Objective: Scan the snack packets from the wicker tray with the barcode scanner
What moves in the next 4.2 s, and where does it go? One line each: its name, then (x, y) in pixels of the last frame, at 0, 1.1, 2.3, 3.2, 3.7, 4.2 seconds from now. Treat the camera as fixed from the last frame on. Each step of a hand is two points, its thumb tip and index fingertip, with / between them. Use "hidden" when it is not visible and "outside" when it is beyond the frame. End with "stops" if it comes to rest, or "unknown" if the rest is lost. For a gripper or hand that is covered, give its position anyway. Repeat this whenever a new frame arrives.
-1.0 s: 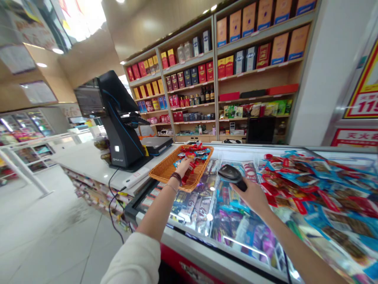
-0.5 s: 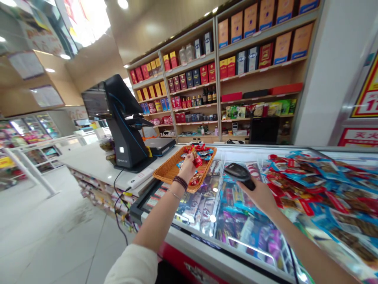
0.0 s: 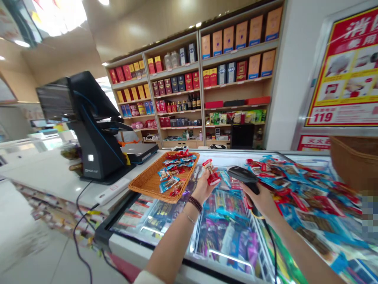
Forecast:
black barcode scanner: (243, 177) (237, 181) (328, 179) (212, 187) (226, 180) (227, 181)
blue snack packet: hidden hidden hidden (173, 176) (200, 164) (205, 173)
left hand: (210, 168)/(212, 169) (211, 179)/(207, 174) (219, 167)/(219, 158) (176, 182)/(172, 179) (199, 169)/(199, 166) (201, 173)/(203, 179)
right hand: (240, 185)/(247, 195) (233, 188)/(242, 200) (317, 182)/(330, 199) (211, 197)/(215, 196) (222, 186)/(228, 194) (225, 188)/(229, 190)

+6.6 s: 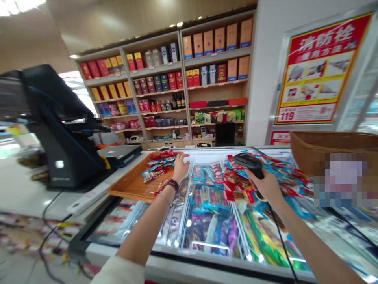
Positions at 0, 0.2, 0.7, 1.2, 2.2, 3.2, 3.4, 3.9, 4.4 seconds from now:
black barcode scanner: (249, 164) (215, 166) (191, 181) (193, 180) (204, 178) (294, 170) (315, 172) (260, 161) (193, 167)
red snack packet: (162, 187) (162, 187) (161, 188) (155, 181) (186, 170) (224, 163) (235, 160) hidden hidden
left hand: (187, 162)/(189, 157) (160, 171)/(158, 165) (165, 190)/(162, 189) (161, 184)/(157, 185) (190, 176)/(188, 171) (226, 166)/(222, 165) (238, 164)/(232, 155) (188, 160)/(189, 154) (156, 178)/(153, 173)
right hand: (245, 169)/(252, 179) (211, 172)/(217, 180) (189, 189)/(194, 191) (191, 188)/(197, 191) (201, 184)/(207, 190) (287, 174)/(296, 187) (306, 176)/(315, 191) (255, 166)/(262, 176) (190, 172)/(194, 179)

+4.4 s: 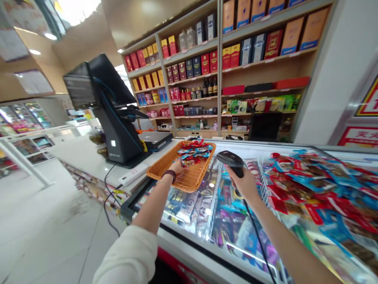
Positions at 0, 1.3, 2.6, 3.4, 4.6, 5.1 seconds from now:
black barcode scanner: (232, 162) (250, 176) (255, 180) outside (235, 169) (232, 170)
blue snack packet: (182, 162) (229, 165) (226, 170) (339, 158) hidden hidden
left hand: (187, 166)/(184, 160) (220, 164)/(223, 163) (217, 166)/(220, 166) (323, 164)/(319, 154) (190, 164)/(189, 162) (193, 164)/(194, 165)
right hand: (228, 166)/(232, 175) (247, 183)/(253, 191) (255, 188)/(260, 195) outside (233, 176)/(237, 177) (231, 178)/(235, 179)

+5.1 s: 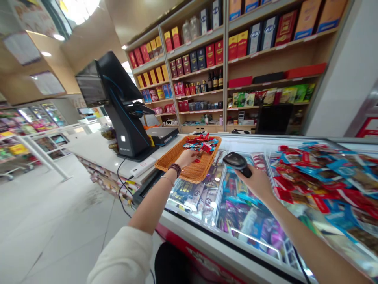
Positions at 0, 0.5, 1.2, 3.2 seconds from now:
black barcode scanner: (237, 163) (262, 163) (254, 170) (237, 158)
red snack packet: (197, 155) (229, 152) (225, 155) hidden
left hand: (199, 157)/(200, 158) (231, 157)/(231, 156) (227, 161)/(225, 159) unknown
right hand: (236, 170)/(240, 171) (258, 171)/(264, 180) (253, 177)/(258, 185) (234, 164)/(237, 170)

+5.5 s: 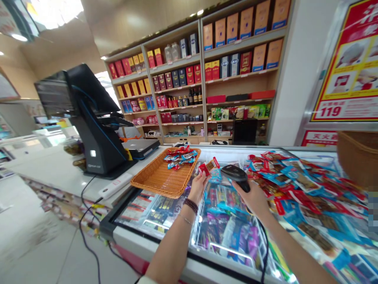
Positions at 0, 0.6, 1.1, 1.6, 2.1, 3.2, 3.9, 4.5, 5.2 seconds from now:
black barcode scanner: (236, 175) (232, 178) (255, 169) outside (253, 162) (211, 174) (229, 180) stops
red snack packet: (209, 166) (207, 169) (216, 170) (255, 165) hidden hidden hidden hidden hidden
blue snack packet: hidden hidden hidden hidden hidden (186, 160) (207, 172) stops
left hand: (206, 170)/(208, 172) (204, 171)/(204, 173) (215, 170)/(215, 171) (259, 170)/(255, 159) (188, 162)/(189, 155) (183, 164)/(185, 165) (202, 179)/(204, 172) stops
right hand: (233, 182)/(238, 189) (230, 185)/(235, 191) (252, 176)/(256, 185) (363, 184)/(372, 202) (241, 167)/(245, 176) (210, 181)/(213, 183) (229, 188)/(232, 187) stops

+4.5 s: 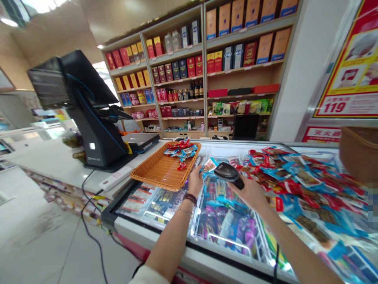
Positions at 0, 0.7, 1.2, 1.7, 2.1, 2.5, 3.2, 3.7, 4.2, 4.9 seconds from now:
black barcode scanner: (229, 174) (228, 175) (228, 174) (319, 169) (367, 176) (237, 160) (209, 167) (222, 166) (231, 170) (251, 167)
red snack packet: (181, 166) (181, 166) (181, 166) (181, 166) (181, 166) (181, 166) (179, 165) (194, 163) (211, 166) (213, 165)
right hand: (228, 181)/(233, 182) (228, 182)/(231, 182) (228, 182)/(231, 183) (312, 175)/(318, 186) (353, 181)/(361, 196) (234, 166)/(239, 174) (208, 174)/(211, 175) (218, 173)/(223, 179) (228, 177)/(235, 187) (246, 172)/(252, 184)

